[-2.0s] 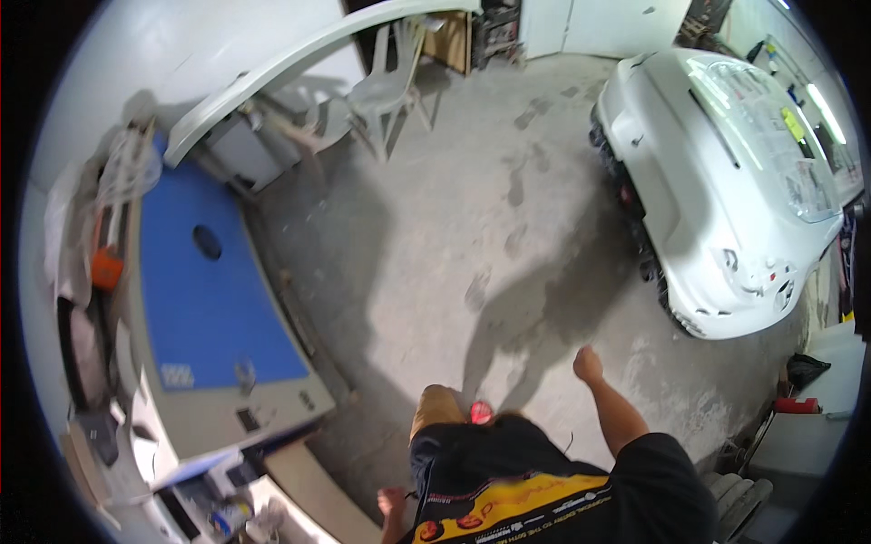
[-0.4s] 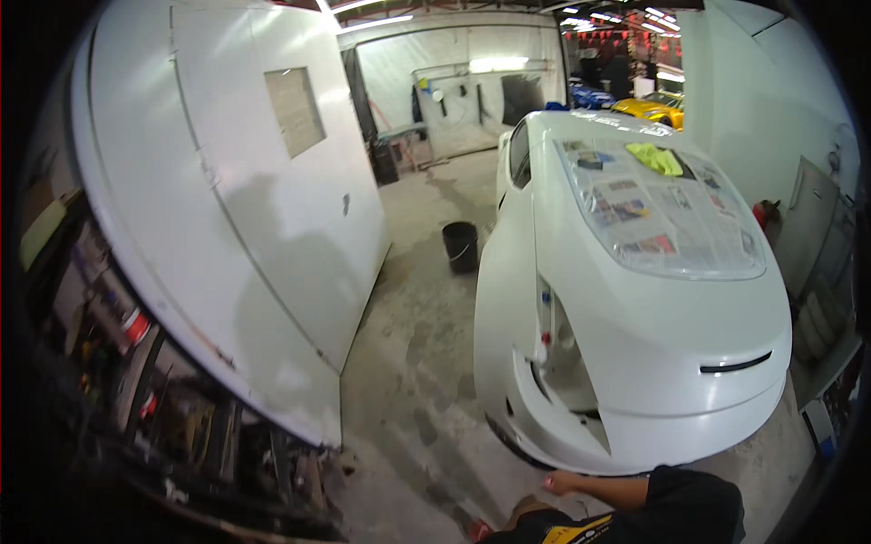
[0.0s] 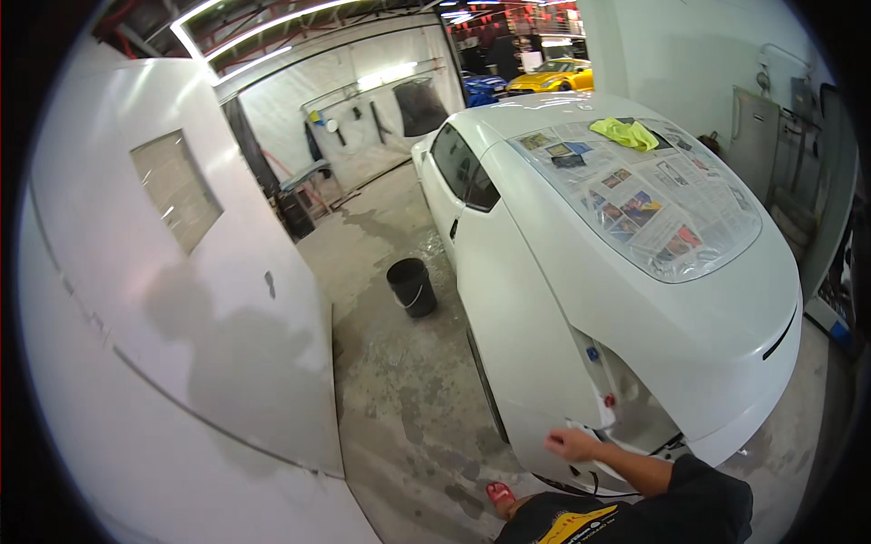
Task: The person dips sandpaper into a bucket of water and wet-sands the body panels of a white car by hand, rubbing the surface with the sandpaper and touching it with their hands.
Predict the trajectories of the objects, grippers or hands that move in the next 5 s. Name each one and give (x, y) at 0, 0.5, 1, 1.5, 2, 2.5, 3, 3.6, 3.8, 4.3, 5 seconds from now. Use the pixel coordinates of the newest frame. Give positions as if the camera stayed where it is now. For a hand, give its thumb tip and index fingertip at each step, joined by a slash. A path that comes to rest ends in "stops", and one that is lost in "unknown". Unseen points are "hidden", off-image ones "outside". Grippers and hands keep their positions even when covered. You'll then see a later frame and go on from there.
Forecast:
black sandpaper sheet: (569, 160) (569, 160) (569, 160) (445, 230) (399, 314) (364, 300) (343, 300) (315, 270) (316, 268) (331, 260) (374, 224)
left hand: outside (345, 484)/(345, 489) (339, 392)/(337, 400) (348, 345)/(345, 349) (303, 311)/(303, 314) (302, 279)/(304, 283) (337, 243)/(340, 248) (341, 226)/(345, 232) (330, 224)/(334, 231) (323, 230)/(330, 235) (373, 217)/(367, 219)
right hand: (543, 444)/(545, 442) (536, 185)/(543, 186) (597, 181)/(601, 178) (453, 215)/(454, 213) (390, 307)/(392, 315) (358, 289)/(363, 295) (344, 285)/(350, 293) (326, 258)/(326, 262) (323, 256)/(323, 263) (339, 251)/(339, 259) (390, 228)/(390, 231)

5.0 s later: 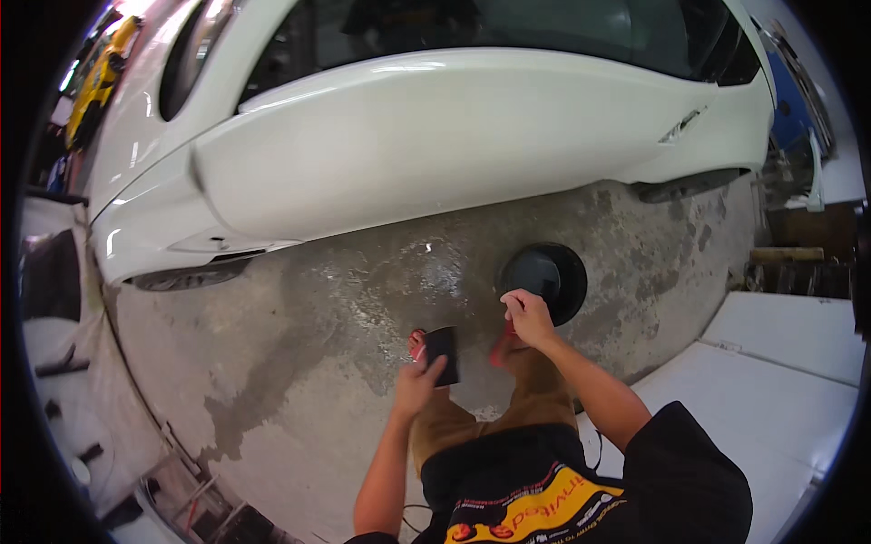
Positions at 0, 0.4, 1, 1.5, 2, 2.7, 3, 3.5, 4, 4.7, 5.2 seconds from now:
black sandpaper sheet: (440, 356) (429, 359) (455, 332) (468, 293) (449, 273) (473, 270) (474, 260) (466, 245) (373, 300) (419, 221) (433, 212)
black plastic bucket: (544, 283) (544, 283) (569, 278) (583, 267) stops
left hand: (441, 356)/(437, 378) (432, 361)/(431, 378) (460, 335)/(451, 350) (467, 296)/(461, 298) (442, 276)/(438, 274) (464, 274)/(459, 270) (464, 263)/(463, 258) (457, 248)/(457, 246) (382, 304)/(378, 303) (425, 236)/(420, 233) (442, 215)/(439, 211)
right hand: (507, 291)/(503, 293) (515, 266)/(507, 250) (590, 243)/(598, 253) (566, 273)/(570, 271) (608, 231)/(609, 238) (358, 73)/(386, 21) (308, 200)/(276, 190) (214, 187)/(199, 153) (358, 219)/(336, 219) (420, 196)/(411, 189) (614, 207)/(621, 207)

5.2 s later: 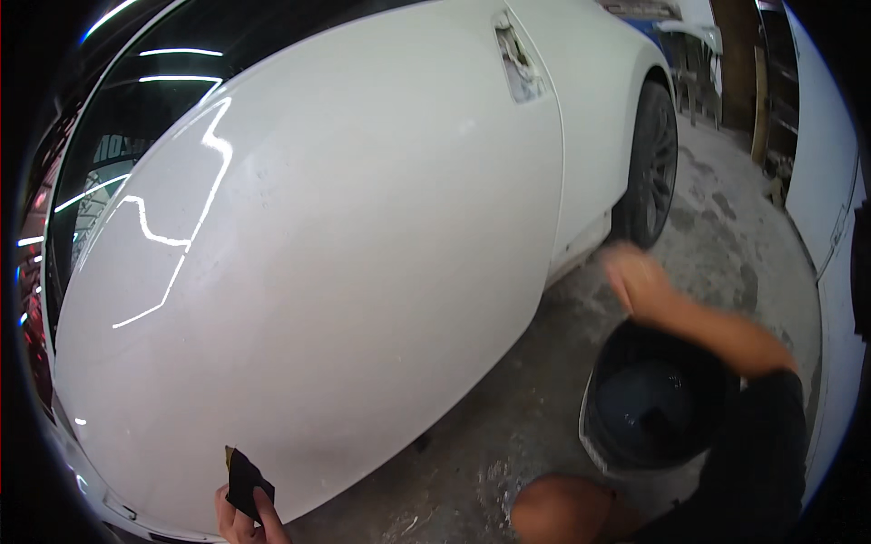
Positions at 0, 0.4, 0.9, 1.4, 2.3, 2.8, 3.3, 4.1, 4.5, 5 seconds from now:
black sandpaper sheet: (248, 486) (385, 459) (341, 444) (277, 474) (190, 520) (192, 517) (241, 490) (211, 462) (183, 490) (190, 513)
left hand: (257, 488)/(253, 482) (364, 482)/(362, 459) (347, 468)/(329, 454) (289, 476)/(278, 472) (200, 521)/(211, 529) (197, 515)/(212, 527) (245, 505)/(235, 512) (218, 483)/(207, 475) (193, 496)/(187, 487) (191, 506)/(191, 496)
right hand: (609, 291)/(615, 279) (637, 407)/(643, 406) (175, 271)/(163, 223) (367, 62)/(413, 21) (503, 230)/(540, 208) (607, 328)/(621, 343) (627, 354)/(638, 352) (347, 33)/(387, 3) (428, 53)/(442, 13) (320, 300)/(299, 226)

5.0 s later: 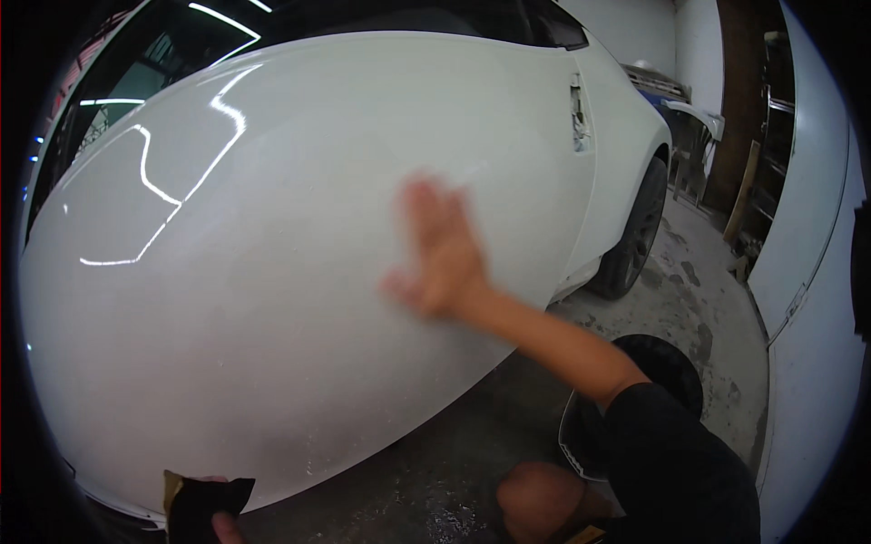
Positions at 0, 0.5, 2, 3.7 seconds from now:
black sandpaper sheet: (204, 506) (247, 489) (396, 520) hidden
left hand: (209, 497)/(204, 482) (268, 497)/(260, 483) (362, 519)/(345, 504) unknown
right hand: (399, 279)/(416, 205) (409, 418)/(397, 407) (416, 83)/(458, 58) (134, 472)/(101, 452)

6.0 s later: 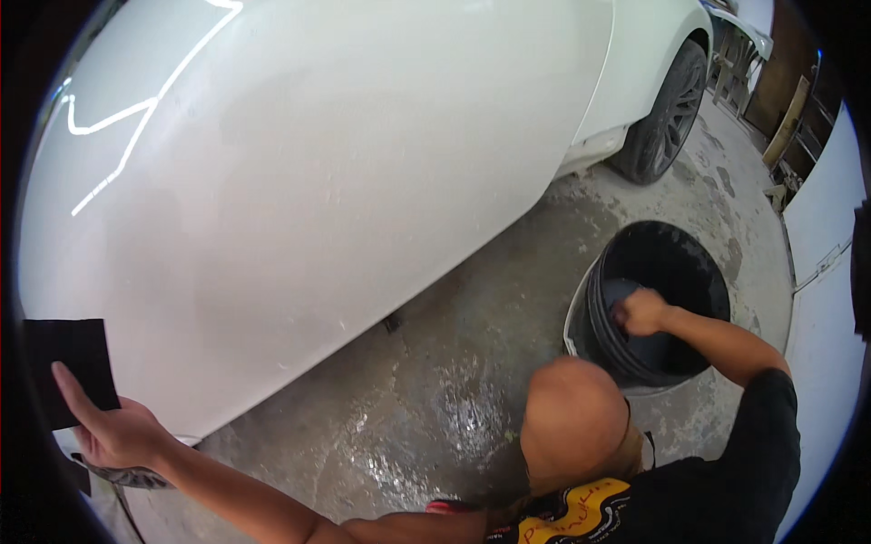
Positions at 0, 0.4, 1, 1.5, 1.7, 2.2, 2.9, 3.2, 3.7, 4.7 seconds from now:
black sandpaper sheet: (68, 370) (77, 367) (82, 422) (133, 431) (124, 444) (93, 465) hidden (81, 390) (81, 305) (103, 326)
left hand: (80, 380)/(56, 360) (81, 374)/(78, 352) (84, 424)/(78, 402) (133, 427)/(121, 418) (123, 441)/(119, 432) (93, 467)/(95, 465) unknown
right hand: (623, 318)/(622, 317) (635, 330)/(640, 333) (419, 1)/outside (237, 81)/(226, 15) outside unknown

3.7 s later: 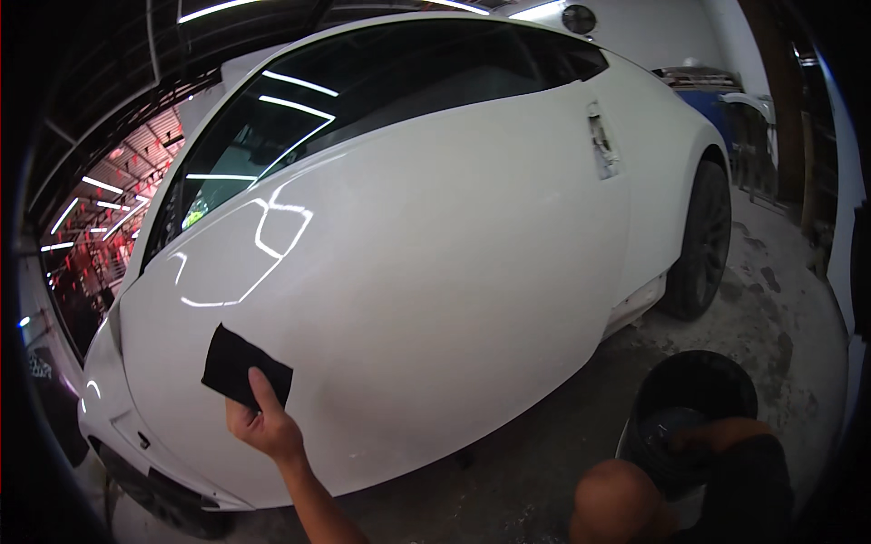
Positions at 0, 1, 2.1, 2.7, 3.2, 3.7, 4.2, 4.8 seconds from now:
black sandpaper sheet: (246, 370) (253, 389) (164, 414) (383, 410) (528, 411) hidden hidden (644, 378)
small black sanding block: hidden hidden hidden (680, 455) (680, 455) (669, 428) (658, 403) (688, 360)
left hand: (251, 372)/(254, 361) (252, 386)/(253, 376) (174, 418)/(161, 401) (385, 422)/(385, 418) (532, 420)/(534, 418) (648, 457)/(650, 455) (640, 468)/(637, 472) (646, 378)/(628, 386)
right hand: (669, 449)/(676, 452) (531, 116)/(541, 92) (583, 312)/(605, 316) (470, 392)/(464, 395) (656, 480)/(662, 467) (678, 426)/(664, 404) (671, 413)/(662, 408) (669, 373)/(670, 377)

